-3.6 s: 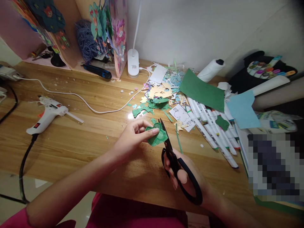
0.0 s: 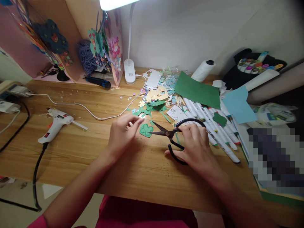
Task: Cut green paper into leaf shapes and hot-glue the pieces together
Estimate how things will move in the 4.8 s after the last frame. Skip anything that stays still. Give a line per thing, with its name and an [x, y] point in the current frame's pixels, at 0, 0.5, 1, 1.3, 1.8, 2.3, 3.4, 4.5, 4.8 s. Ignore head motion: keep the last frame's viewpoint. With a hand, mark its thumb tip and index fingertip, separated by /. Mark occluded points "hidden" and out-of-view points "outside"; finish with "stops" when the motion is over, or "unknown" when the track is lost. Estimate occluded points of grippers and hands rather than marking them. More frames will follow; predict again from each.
black scissors: [175, 136] [184, 127] [183, 134] [188, 133] [185, 137] [182, 138] [184, 137] [169, 160] [169, 159]
green paper clover cutout: [146, 130] [147, 130] [151, 132] [160, 144] [160, 147] [160, 147] [160, 142] [151, 131] [151, 131]
left hand: [142, 121]/[142, 124] [147, 132]/[147, 124] [151, 130]/[148, 131] [163, 141]/[161, 143] [165, 144]/[161, 147] [165, 144]/[162, 147] [166, 145]/[163, 142] [160, 136]/[158, 136] [160, 136]/[156, 139]
right hand: [164, 146]/[177, 128] [176, 132]/[187, 122] [173, 134]/[180, 134] [169, 140]/[176, 139] [167, 142]/[174, 141] [166, 142]/[172, 141] [167, 141]/[176, 141] [178, 160]/[160, 173] [182, 163]/[164, 173]

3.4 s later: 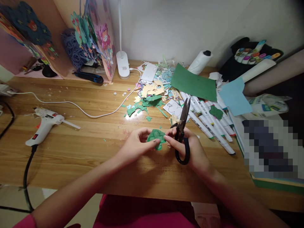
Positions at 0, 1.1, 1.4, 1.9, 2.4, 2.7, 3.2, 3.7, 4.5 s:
black scissors: [181, 132] [165, 156] [166, 156] [168, 160] [164, 165] [166, 166] [165, 170] [166, 163] [167, 157]
green paper clover cutout: [156, 138] [147, 128] [146, 128] [144, 129] [142, 136] [142, 136] [141, 137] [145, 133] [151, 131]
left hand: [163, 141]/[160, 139] [156, 132]/[154, 133] [156, 132]/[152, 135] [154, 136]/[150, 139] [149, 144]/[144, 147] [148, 146]/[144, 148] [145, 147]/[142, 149] [148, 130]/[146, 134] [153, 128]/[150, 133]
right hand: [164, 137]/[173, 137] [175, 157]/[157, 169] [178, 159]/[161, 170] [179, 170]/[165, 174] [182, 170]/[162, 180] [178, 174]/[165, 180] [175, 180]/[167, 180] [180, 173]/[163, 173] [181, 165]/[164, 169]

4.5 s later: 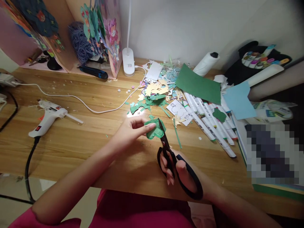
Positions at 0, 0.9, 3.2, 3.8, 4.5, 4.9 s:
black scissors: [170, 155] [173, 155] hidden [173, 161] [170, 157] [180, 126]
green paper clover cutout: [154, 129] [159, 128] [146, 141] [145, 138] [144, 137] [138, 127]
left hand: [157, 126]/[154, 131] [158, 125]/[159, 128] [150, 138]/[147, 141] [152, 136]/[147, 141] [153, 135]/[148, 138] [147, 123]/[143, 126]

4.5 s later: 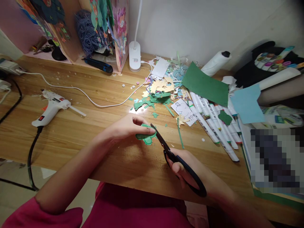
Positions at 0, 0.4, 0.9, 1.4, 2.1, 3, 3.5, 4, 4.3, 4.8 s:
black scissors: [172, 156] [183, 126] [178, 121] [187, 122] stops
green paper clover cutout: [146, 134] [141, 124] [120, 134] [133, 146] [141, 141] [141, 141] [141, 141] [141, 141] [143, 140] [145, 138]
white hot glue gun: [54, 105] [54, 105] [54, 105] [54, 105] [54, 105] [55, 106] [176, 145] [183, 145] [189, 139] [190, 143]
left hand: [157, 132]/[152, 136] [152, 121]/[147, 123] [129, 130]/[125, 136] [141, 145]/[136, 137] [144, 139]/[150, 122] [53, 118]/[47, 119] [172, 175]/[172, 172] [174, 178]/[179, 167] [152, 150]/[152, 148] [148, 136]/[147, 139]
right hand: [173, 167]/[172, 169] [178, 132]/[186, 137] [169, 137]/[171, 123] [152, 151]/[142, 127] [166, 137]/[158, 131] [168, 142]/[161, 142] [176, 168]/[157, 154] [171, 162]/[164, 148] [180, 149]/[171, 149] [181, 149]/[172, 147]

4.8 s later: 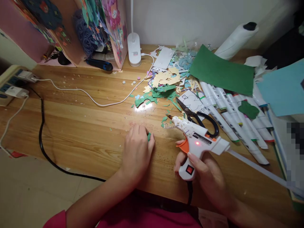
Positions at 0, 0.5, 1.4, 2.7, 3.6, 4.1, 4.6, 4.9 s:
green paper clover cutout: [148, 136] [147, 138] [146, 141] [147, 142] [144, 142] stops
white hot glue gun: [198, 142] [192, 145] [191, 142] stops
right hand: [186, 149]/[176, 146] [182, 155]/[171, 155] [182, 148]/[170, 151] [181, 152]/[178, 177] [183, 150]/[180, 176] [182, 150]/[179, 176] [182, 149]/[180, 175] [183, 150]/[179, 173]

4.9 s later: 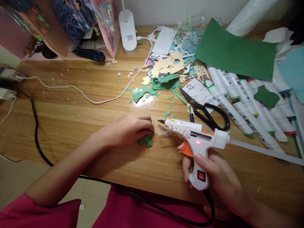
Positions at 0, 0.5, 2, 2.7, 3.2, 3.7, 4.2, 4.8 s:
white hot glue gun: [199, 141] [199, 141] [194, 146] [194, 146] [193, 146] [195, 145] [195, 144] [205, 140]
left hand: [150, 131]/[154, 134] [149, 131]/[153, 134] [149, 131]/[152, 134] [149, 131]/[152, 133] [150, 131]/[153, 134] [150, 131]/[151, 134] [144, 139]/[152, 137] [145, 141]/[154, 136]
right hand: [190, 150]/[186, 175] [191, 150]/[187, 176] [188, 154]/[196, 178] [186, 154]/[194, 176] [188, 153]/[194, 179] [189, 153]/[193, 180] [190, 151]/[197, 181] [200, 151]/[195, 176]

